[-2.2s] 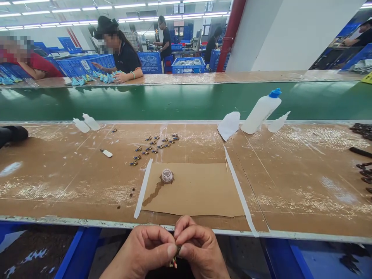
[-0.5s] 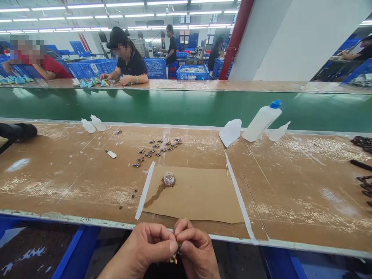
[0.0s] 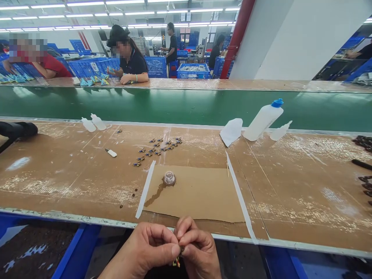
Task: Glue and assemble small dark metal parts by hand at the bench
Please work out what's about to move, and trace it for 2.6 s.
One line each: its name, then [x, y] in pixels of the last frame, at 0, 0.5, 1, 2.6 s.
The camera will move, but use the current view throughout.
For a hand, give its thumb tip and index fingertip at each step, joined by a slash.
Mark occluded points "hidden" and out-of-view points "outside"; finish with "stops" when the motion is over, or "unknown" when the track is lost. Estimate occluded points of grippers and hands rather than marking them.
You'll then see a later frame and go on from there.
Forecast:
small dark metal part with gold prongs: [176, 260] [173, 247] [163, 209] [171, 173]
tiny dark round cap: [183, 249] [188, 240] [191, 234] hidden
left hand: [185, 247]/[179, 254] [177, 236]/[172, 241] [162, 207]/[160, 206] [170, 170]/[171, 175]
right hand: [186, 252]/[183, 245] [192, 244]/[189, 238] [195, 240]/[192, 234] [189, 196]/[190, 194]

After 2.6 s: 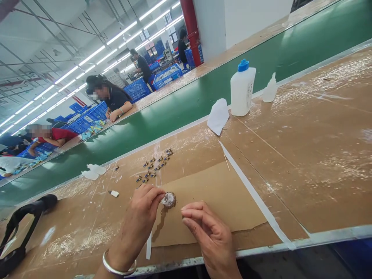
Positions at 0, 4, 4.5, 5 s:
small dark metal part with gold prongs: [165, 195] [176, 256] [177, 275] [177, 275]
left hand: [163, 193]/[166, 197] [174, 267]/[177, 262] unknown
right hand: [185, 217]/[182, 216] [190, 253]/[180, 253] [186, 271]/[183, 275] [180, 274]/[181, 275]

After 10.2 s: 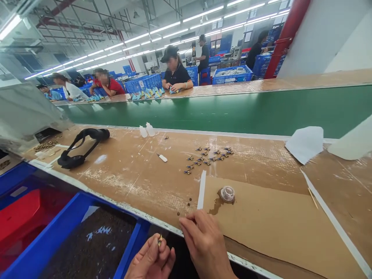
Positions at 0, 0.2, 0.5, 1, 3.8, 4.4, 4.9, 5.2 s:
small dark metal part with gold prongs: hidden [156, 238] [155, 235] [150, 232] outside outside outside outside
tiny dark round cap: [178, 213] [178, 213] [178, 213] hidden hidden [236, 272] [243, 278] [242, 273]
right hand: [188, 221]/[181, 223] [181, 214]/[178, 218] [183, 212]/[179, 219] [183, 215]/[177, 217] unknown

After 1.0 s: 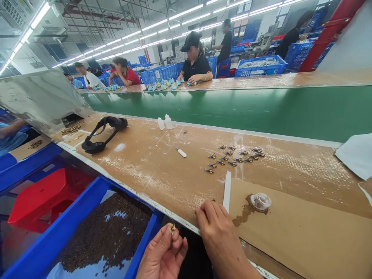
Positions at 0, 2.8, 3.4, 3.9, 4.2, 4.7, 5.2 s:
small dark metal part with gold prongs: [173, 229] outside outside outside outside outside outside
left hand: [175, 229]/[172, 227] outside outside outside outside outside outside

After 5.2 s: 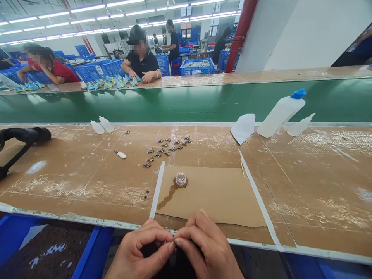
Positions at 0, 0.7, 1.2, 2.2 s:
small dark metal part with gold prongs: [174, 243] [177, 257] [178, 256] [176, 249]
left hand: [174, 243]/[176, 248] [181, 246]/[175, 252] [182, 245]/[177, 253] [180, 237]/[175, 244]
right hand: [182, 235]/[177, 243] [180, 246]/[179, 240] [183, 243]/[179, 237] [185, 223]/[185, 232]

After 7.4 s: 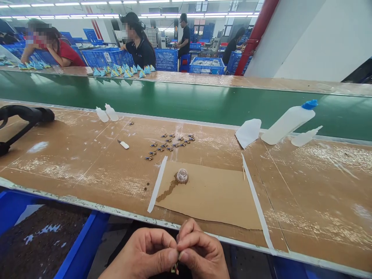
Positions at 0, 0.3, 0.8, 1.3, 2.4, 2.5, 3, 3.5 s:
small dark metal part with gold prongs: [175, 267] [176, 267] [178, 268] [178, 270] [174, 254] [174, 255] [176, 257] [177, 263]
left hand: [179, 251]/[177, 260] [183, 252]/[179, 259] [186, 251]/[181, 260] [188, 252]/[182, 261] [185, 240]/[175, 251] [184, 240]/[173, 251] [184, 243]/[174, 253] [186, 248]/[177, 258]
right hand: [183, 258]/[179, 248] [191, 256]/[182, 246] [189, 257]/[185, 250] [191, 261]/[187, 251] [185, 249]/[179, 241] [185, 248]/[179, 241] [184, 250]/[182, 242] [188, 249]/[184, 246]

